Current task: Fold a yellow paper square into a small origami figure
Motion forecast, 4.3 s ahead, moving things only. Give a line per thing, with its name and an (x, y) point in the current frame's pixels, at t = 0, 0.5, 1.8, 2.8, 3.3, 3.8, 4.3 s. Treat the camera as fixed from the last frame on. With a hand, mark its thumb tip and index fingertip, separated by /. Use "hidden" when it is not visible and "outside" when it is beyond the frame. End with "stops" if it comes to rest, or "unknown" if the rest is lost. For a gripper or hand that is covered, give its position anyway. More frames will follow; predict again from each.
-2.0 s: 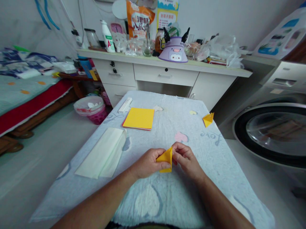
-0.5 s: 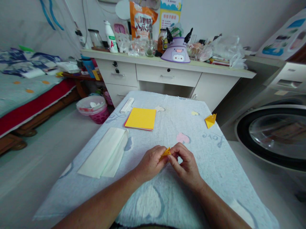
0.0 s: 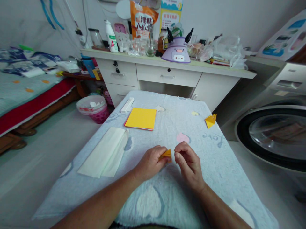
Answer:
folded yellow origami paper: (167, 155) (167, 158) (166, 159) (167, 157) (166, 148) (167, 153) (169, 154)
right hand: (177, 154)/(174, 156) (174, 152)/(172, 156) (168, 155)/(171, 159) (167, 155)/(172, 155) (168, 153)/(170, 155) (173, 149)/(175, 154) (179, 147)/(178, 144)

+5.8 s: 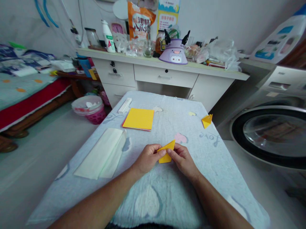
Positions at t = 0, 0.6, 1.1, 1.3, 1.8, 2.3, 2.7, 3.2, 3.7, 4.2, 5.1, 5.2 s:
folded yellow origami paper: (166, 153) (166, 152) (168, 151) (168, 152) (168, 159) (164, 146) (166, 149) (163, 154) (162, 156) (163, 156) stops
left hand: (167, 151)/(162, 157) (166, 151)/(167, 155) (161, 146)/(166, 148) (167, 155)/(163, 154) (167, 159)/(161, 163) (164, 151)/(162, 150) (159, 150)/(162, 146) (156, 155)/(162, 149) (155, 156)/(163, 151) (157, 151)/(159, 152) (157, 150)/(163, 149) (158, 150)/(163, 149)
right hand: (168, 150)/(165, 153) (173, 150)/(169, 142) (173, 150)/(173, 150) (171, 150)/(173, 151) (172, 146)/(174, 152) (168, 151)/(168, 146) (173, 149)/(169, 147) (172, 154)/(165, 152) (170, 158)/(162, 154) (168, 151)/(164, 151) (166, 148)/(165, 148) (165, 148)/(165, 148)

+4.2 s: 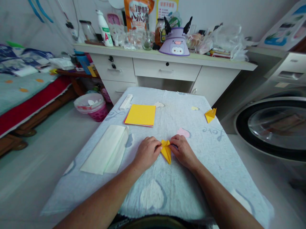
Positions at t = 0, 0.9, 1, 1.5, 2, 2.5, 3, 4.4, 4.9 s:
left hand: (160, 146)/(162, 148) (160, 145)/(166, 145) (161, 146)/(166, 145) (162, 151)/(164, 150) (161, 150)/(164, 149) (158, 145)/(163, 143) (165, 146)/(166, 145) (164, 144)/(165, 140) (159, 146)/(165, 142)
right hand: (170, 146)/(167, 146) (169, 143)/(167, 143) (168, 143)/(167, 144) (170, 143)/(169, 135) (171, 142)/(172, 142) (168, 146)/(170, 145) (168, 146)/(169, 142) (171, 144)/(171, 144) (173, 152)/(168, 145)

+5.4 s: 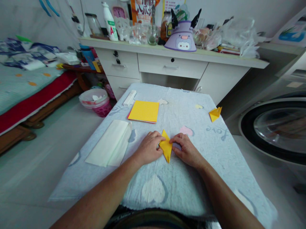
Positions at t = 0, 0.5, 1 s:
left hand: (159, 148)/(166, 141) (162, 141)/(162, 143) (161, 142)/(163, 142)
right hand: (175, 148)/(169, 144) (171, 141)/(170, 142) (170, 141)/(170, 142)

